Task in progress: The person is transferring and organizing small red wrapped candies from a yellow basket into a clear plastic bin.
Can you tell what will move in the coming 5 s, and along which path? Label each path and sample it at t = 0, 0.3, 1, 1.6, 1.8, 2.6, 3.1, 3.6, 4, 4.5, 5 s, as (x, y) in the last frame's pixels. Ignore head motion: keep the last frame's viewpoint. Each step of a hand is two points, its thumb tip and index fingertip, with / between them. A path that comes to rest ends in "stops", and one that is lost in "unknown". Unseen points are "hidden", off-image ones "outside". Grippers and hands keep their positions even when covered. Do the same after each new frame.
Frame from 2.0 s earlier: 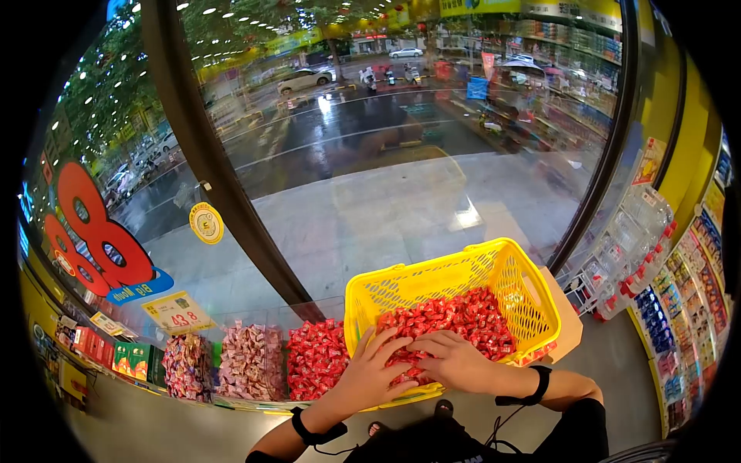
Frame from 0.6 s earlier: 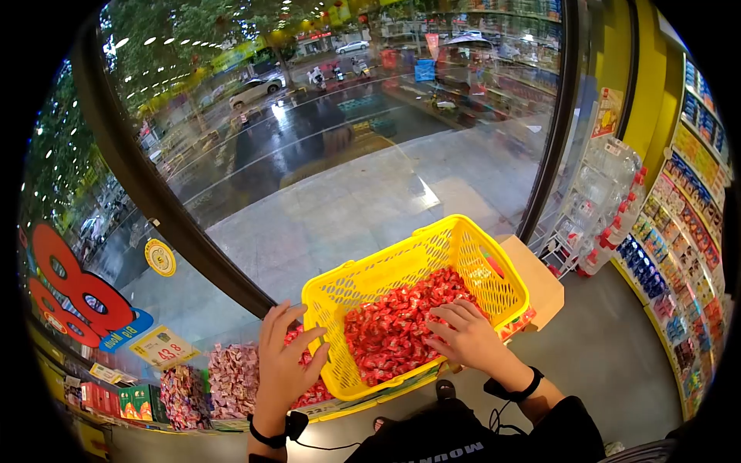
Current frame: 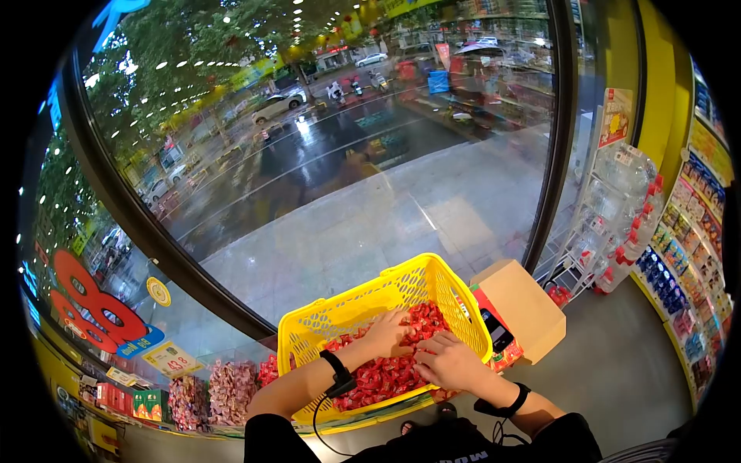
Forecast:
red wrapped candy: hidden hidden hidden (358, 380) (322, 398) (257, 402) hidden hidden hidden hidden hidden
red wrapped candy: hidden hidden hidden hidden hidden hidden hidden hidden hidden (329, 367) (277, 404)
left hand: (410, 351)/(411, 334) (410, 366)/(410, 352) (414, 353)/(412, 347) (367, 397)/(357, 384) (331, 414)/(327, 397) (262, 404)/(258, 400) (293, 402)/(288, 400) (289, 403)/(283, 395) (289, 402)/(285, 397) (277, 395)/(270, 386) (292, 405)/(288, 393)
right hand: (418, 368)/(420, 358) (418, 367)/(420, 359) (418, 364)/(421, 356) (374, 395)/(360, 382) (335, 409)/(327, 399) (282, 414)/(277, 407) (299, 395)/(298, 387) (360, 375)/(362, 368) (367, 367)/(363, 360) (330, 370)/(331, 366) (276, 410)/(266, 402)

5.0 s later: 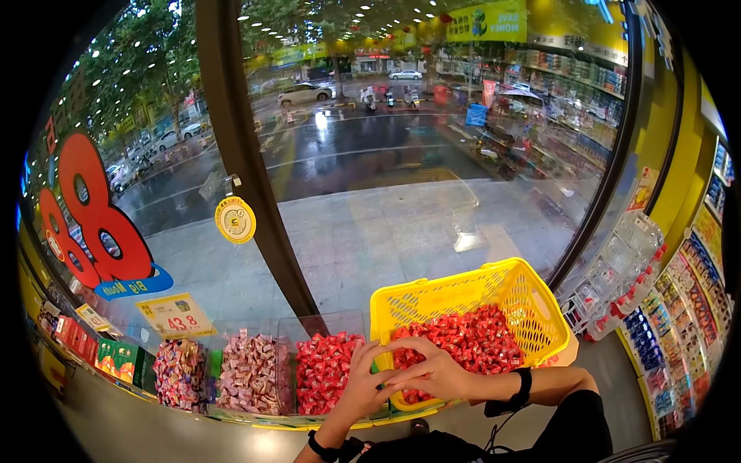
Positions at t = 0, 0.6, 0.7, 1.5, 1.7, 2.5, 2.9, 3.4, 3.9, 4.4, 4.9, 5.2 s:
red wrapped candy: hidden hidden hidden hidden hidden hidden (408, 388) (413, 384) (388, 377) hidden hidden hidden
left hand: (403, 387)/(398, 374) (400, 394)/(398, 384) (398, 394)/(396, 384) (353, 391)/(342, 378) (351, 391)/(340, 379) (367, 386)/(359, 368) (410, 396)/(403, 383) (411, 393)/(411, 380) (386, 381)/(381, 374) (354, 385)/(346, 372) (425, 383)/(415, 349) (482, 353)/(477, 315)
right hand: (398, 391)/(389, 383) (413, 392)/(410, 382) (410, 393)/(408, 385) (422, 367)/(412, 352) (418, 368)/(412, 359) (410, 372)/(409, 364) (415, 394)/(414, 381) (420, 388)/(420, 381) (420, 383)/(418, 375) (421, 375)/(417, 361) (431, 375)/(432, 348) (507, 355)/(508, 330)

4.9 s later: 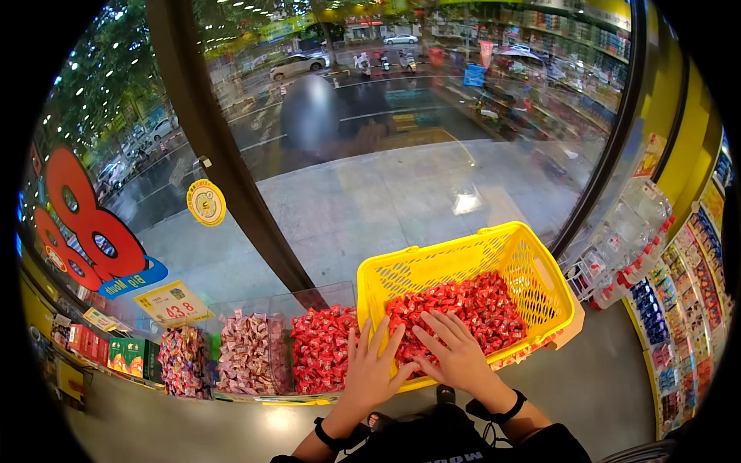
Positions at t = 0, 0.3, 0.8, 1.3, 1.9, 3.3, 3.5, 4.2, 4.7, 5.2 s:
left hand: (414, 364)/(401, 327) (475, 332)/(468, 290) (489, 307)/(488, 286) (472, 329)/(476, 317) (533, 322)/(528, 310) (342, 362)/(332, 358) (341, 360)/(331, 354) (334, 360)/(328, 355) (345, 360)/(338, 351) (408, 378)/(400, 363)
right hand: (419, 356)/(419, 327) (504, 333)/(505, 306) (528, 315)/(527, 297) (527, 315)/(527, 299) (521, 326)/(523, 307) (441, 356)/(435, 341) (434, 330)/(422, 312) (429, 336)/(426, 327) (420, 341)/(415, 332) (426, 381)/(418, 370)

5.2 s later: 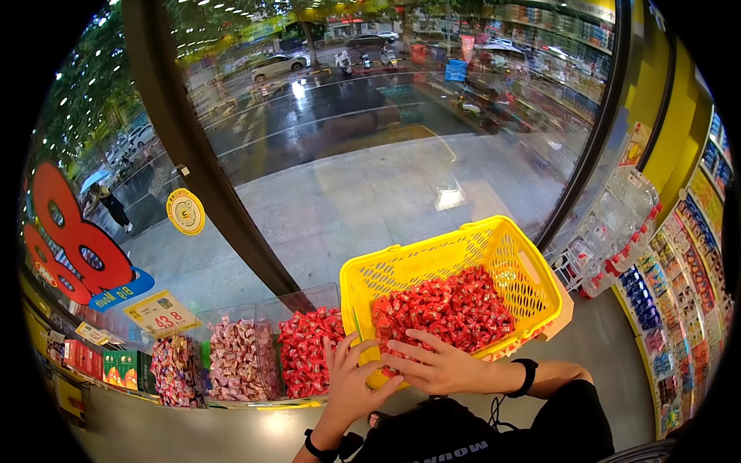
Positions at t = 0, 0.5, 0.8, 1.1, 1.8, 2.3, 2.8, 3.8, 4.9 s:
red wrapped candy: (390, 373) (385, 370) (370, 376) (319, 372) hidden hidden hidden hidden hidden
red wrapped candy: hidden hidden hidden hidden hidden hidden (439, 305) (376, 334) hidden
left hand: (395, 379)/(386, 364) (380, 378)/(377, 366) (369, 383)/(362, 373) (327, 370)/(318, 367) (436, 302)/(431, 279) (431, 325)/(427, 307) (434, 320)/(421, 306) (373, 347)/(369, 334) (338, 368)/(334, 346)
right hand: (414, 381)/(405, 371) (403, 374)/(400, 364) (384, 380)/(380, 371) (389, 377)/(379, 364) (450, 308)/(443, 296) (451, 320)/(443, 305) (449, 315)/(452, 300) (388, 340)/(386, 333) (405, 375)/(408, 349)

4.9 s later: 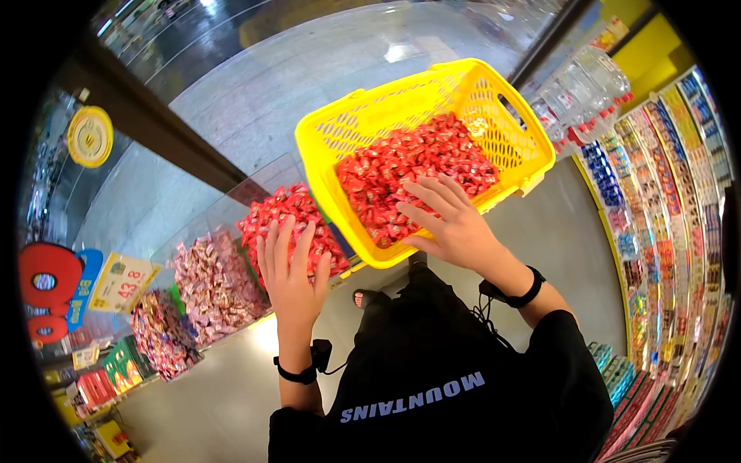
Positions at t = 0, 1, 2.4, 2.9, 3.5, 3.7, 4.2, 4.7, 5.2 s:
red wrapped candy: hidden hidden (492, 157) (502, 187) (269, 265) hidden hidden hidden hidden
left hand: (324, 255)/(311, 227) (462, 119)/(459, 99) (485, 168)/(480, 153) (505, 200)/(503, 179) (291, 259)/(279, 263) (299, 266)/(287, 267) (343, 236)/(332, 218) (458, 200)/(452, 177) (430, 156)/(418, 145)
right hand: (407, 242)/(405, 209) (503, 134)/(494, 118) (504, 160)/(499, 148) (512, 190)/(506, 184) (425, 215)/(423, 204) (429, 212)/(423, 201) (431, 212)/(424, 201) (489, 181)/(486, 165) (442, 150)/(438, 140)

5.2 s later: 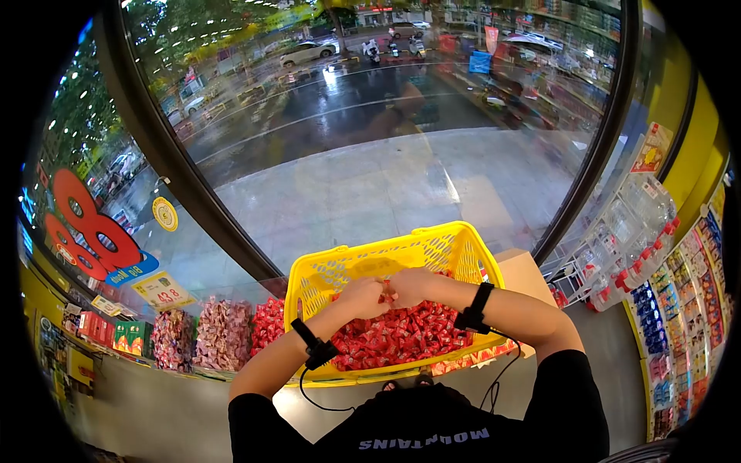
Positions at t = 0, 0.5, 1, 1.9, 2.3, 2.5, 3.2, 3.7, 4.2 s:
red wrapped candy: hidden hidden (388, 300) (333, 343) (274, 344) hidden hidden hidden hidden
left hand: (389, 311)/(387, 299) (389, 335)/(388, 325) (387, 314)/(381, 307) (332, 345)/(322, 339) (282, 351)/(275, 347) (288, 359)/(281, 347) (280, 333)/(271, 309) (378, 302)/(381, 273) (391, 335)/(393, 316)
right hand: (393, 310)/(400, 299) (411, 328)/(411, 320) (396, 312)/(399, 303) (363, 352)/(362, 342) (341, 348)/(338, 339) (343, 349)/(340, 342) (358, 353)/(355, 337) (389, 309)/(387, 300) (400, 324)/(398, 319)

